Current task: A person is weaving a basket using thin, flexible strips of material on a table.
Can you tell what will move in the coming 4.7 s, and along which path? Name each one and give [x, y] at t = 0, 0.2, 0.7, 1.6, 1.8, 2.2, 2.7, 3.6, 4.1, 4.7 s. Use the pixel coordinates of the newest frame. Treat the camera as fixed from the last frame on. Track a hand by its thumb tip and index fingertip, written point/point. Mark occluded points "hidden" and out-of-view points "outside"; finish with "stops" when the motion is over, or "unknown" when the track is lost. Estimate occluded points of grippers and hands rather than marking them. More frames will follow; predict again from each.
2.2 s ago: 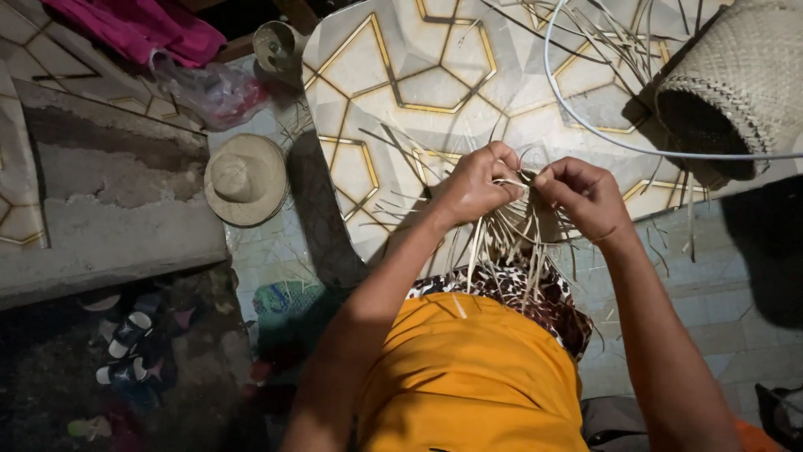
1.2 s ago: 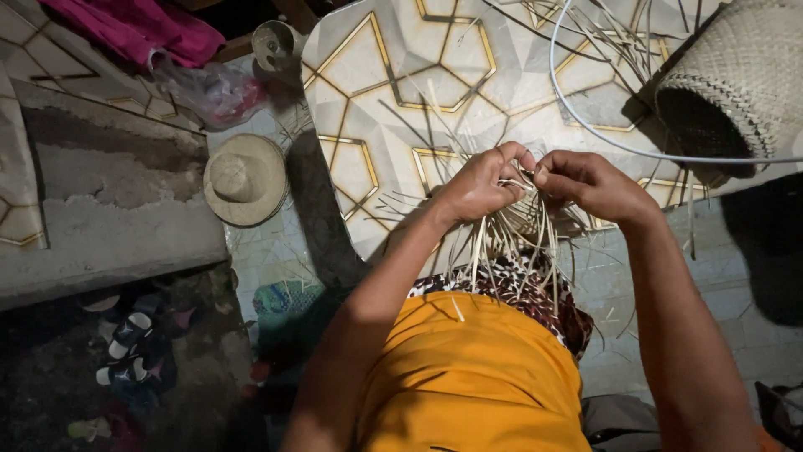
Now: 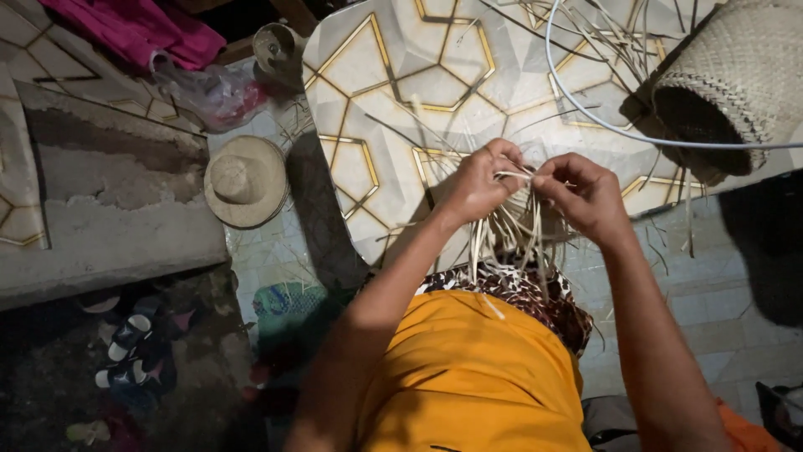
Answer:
small unfinished woven basket with loose strips: [517, 218] [507, 217] [515, 200] [510, 178] [509, 176] [504, 184] [503, 186] [509, 163] [481, 152] [453, 150]
left hand: [518, 186]/[523, 165] [516, 184]/[514, 164] [505, 185]/[495, 165] [501, 177]/[497, 173] [499, 172]/[495, 169] [492, 185]/[494, 182] [480, 180]/[482, 177] [492, 181]/[477, 180] [493, 174]/[485, 180] [465, 174]/[458, 177]
right hand: [532, 182]/[539, 173] [519, 187]/[531, 179] [505, 218]/[504, 212] [489, 201]/[497, 202] [494, 203]/[510, 204] [479, 214]/[491, 215] [486, 255]/[493, 253] [616, 266]/[614, 266] [489, 209]/[502, 207] [478, 224]/[483, 233]

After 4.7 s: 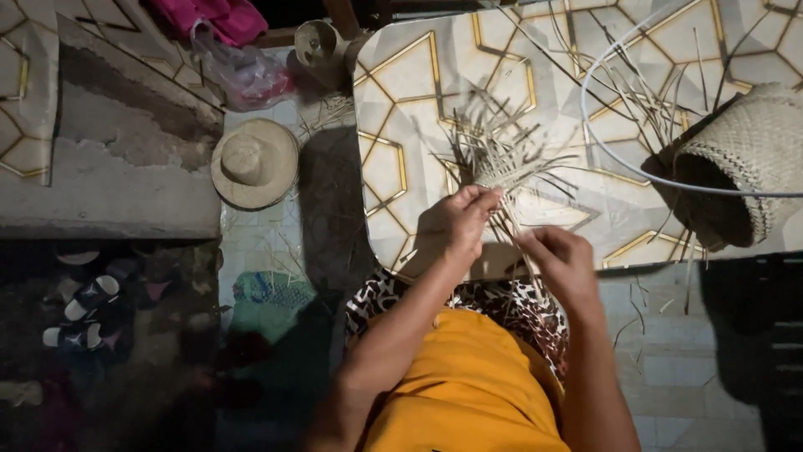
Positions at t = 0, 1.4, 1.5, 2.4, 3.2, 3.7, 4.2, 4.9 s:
small unfinished woven basket with loose strips: [498, 166] [510, 163] [513, 164] [518, 160] [545, 160] [544, 164] stops
left hand: [501, 191]/[493, 192] [499, 185]/[495, 206] [510, 204]/[507, 212] [505, 179]/[510, 198] [522, 189]/[520, 195] [516, 202]/[516, 208] stops
right hand: [512, 238]/[514, 248] [517, 244]/[524, 246] [515, 242]/[520, 246] [531, 228]/[527, 231] [557, 206]/[549, 216] [555, 217]/[553, 226] [553, 220]/[552, 231] [556, 224]/[555, 235]

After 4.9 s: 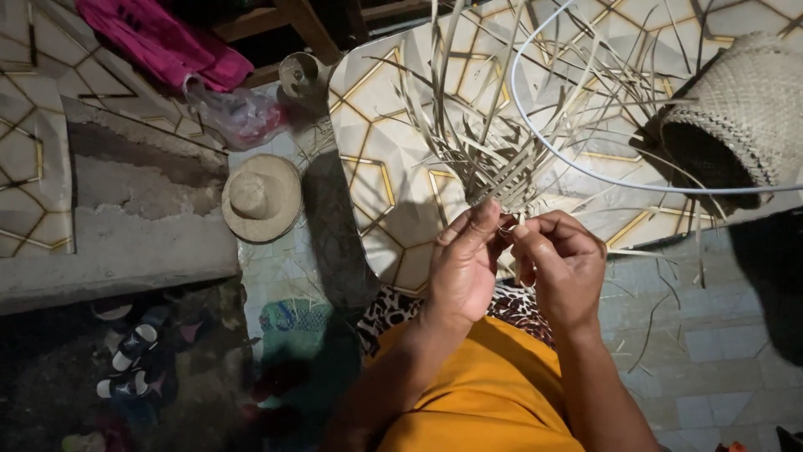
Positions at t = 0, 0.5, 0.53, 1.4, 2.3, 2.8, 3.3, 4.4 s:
small unfinished woven basket with loose strips: [499, 172] [490, 174] [490, 174] [494, 172] [499, 170] [491, 174] [483, 177] [481, 171]
right hand: [518, 229]/[520, 239] [510, 220]/[506, 229] [508, 221]/[505, 229] [509, 220]/[505, 237] [515, 222]/[510, 247] [509, 220]/[504, 240] [508, 218]/[507, 231] [507, 214]/[509, 217]

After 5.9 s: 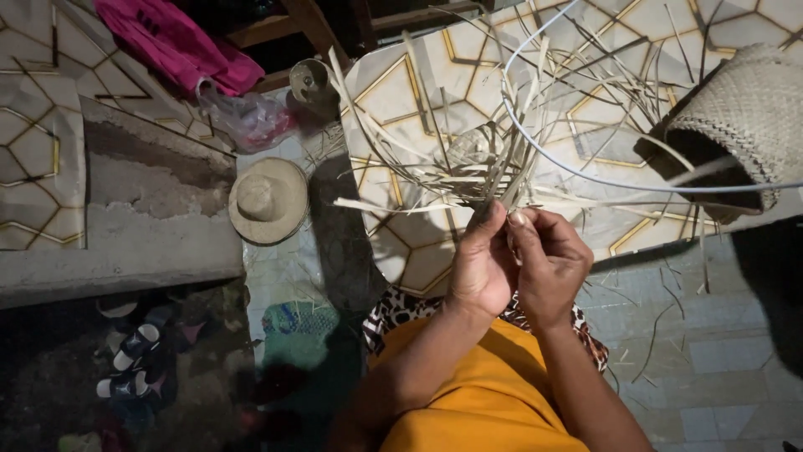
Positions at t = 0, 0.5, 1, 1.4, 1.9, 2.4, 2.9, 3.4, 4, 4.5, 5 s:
small unfinished woven basket with loose strips: [489, 167] [514, 160] [513, 155] [480, 149] [495, 151] [490, 165] [489, 164] [470, 166] [471, 163] [442, 159] [430, 140]
left hand: [512, 217]/[511, 216] [534, 207]/[534, 203] [532, 204]/[531, 195] [501, 188]/[501, 178] [519, 190]/[505, 186] [492, 185]/[476, 197] [490, 198]/[479, 186] [482, 178]/[467, 195] [493, 179]/[480, 190] [469, 176]/[474, 169] [451, 155]/[446, 152]
right hand: [514, 212]/[515, 213] [548, 215]/[540, 229] [548, 211]/[548, 212] [567, 200]/[574, 191] [515, 190]/[529, 181] [600, 148]/[604, 151] [646, 138]/[660, 132] [490, 209]/[485, 204] [490, 209]/[480, 213] [483, 242]/[483, 237] [503, 242]/[500, 245]

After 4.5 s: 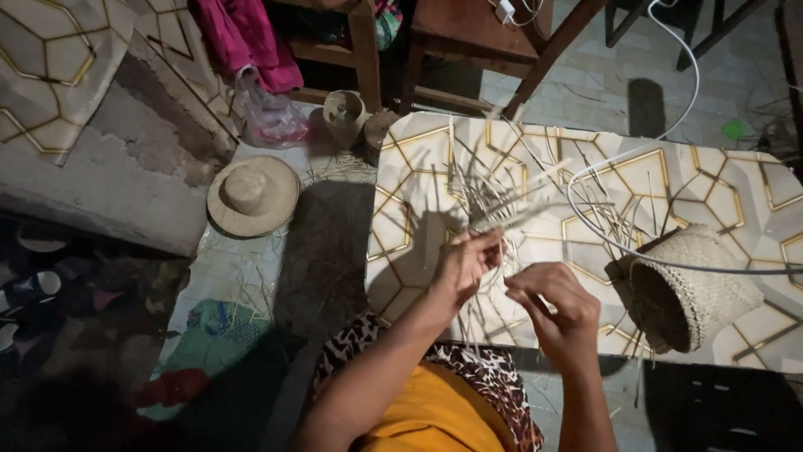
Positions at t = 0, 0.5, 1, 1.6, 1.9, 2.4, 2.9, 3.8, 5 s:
small unfinished woven basket with loose strips: [484, 216] [472, 198] [507, 194] [515, 202] [516, 201] [512, 203] [514, 206] [509, 216] [511, 217]
left hand: [493, 238]/[497, 235] [486, 216]/[480, 212] [521, 229]/[513, 236] [525, 243]/[516, 249] [528, 247]/[517, 254] [528, 250]/[517, 257] [532, 257]/[523, 259] [533, 256]/[525, 264] [537, 266]/[524, 274]
right hand: [508, 293]/[509, 289] [541, 294]/[532, 297] [535, 252]/[534, 248] [542, 261]/[540, 259] [538, 266]/[540, 264] [538, 263]/[539, 261] [541, 256]/[546, 256] [537, 257]/[545, 257] [550, 268]/[562, 274]

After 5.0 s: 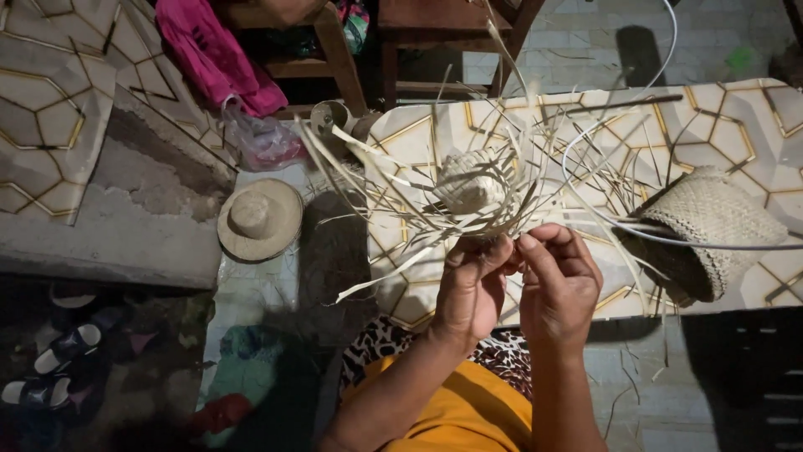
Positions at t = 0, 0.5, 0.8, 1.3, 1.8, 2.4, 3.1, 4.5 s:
small unfinished woven basket with loose strips: [479, 196] [484, 199] [488, 202] [487, 205] [479, 210] [476, 215] [472, 212] [472, 210]
left hand: [512, 240]/[500, 250] [519, 244]/[508, 258] [521, 248]/[514, 262] [524, 251]/[509, 271] [523, 253]/[514, 246] [509, 262]/[486, 226] [491, 290]/[483, 272] [510, 257]/[500, 237]
right hand: [527, 240]/[541, 243] [537, 237]/[552, 241] [541, 239]/[559, 244] [543, 241]/[562, 247] [541, 241]/[562, 250] [540, 245]/[558, 247] [534, 247]/[557, 235] [532, 240]/[535, 238]

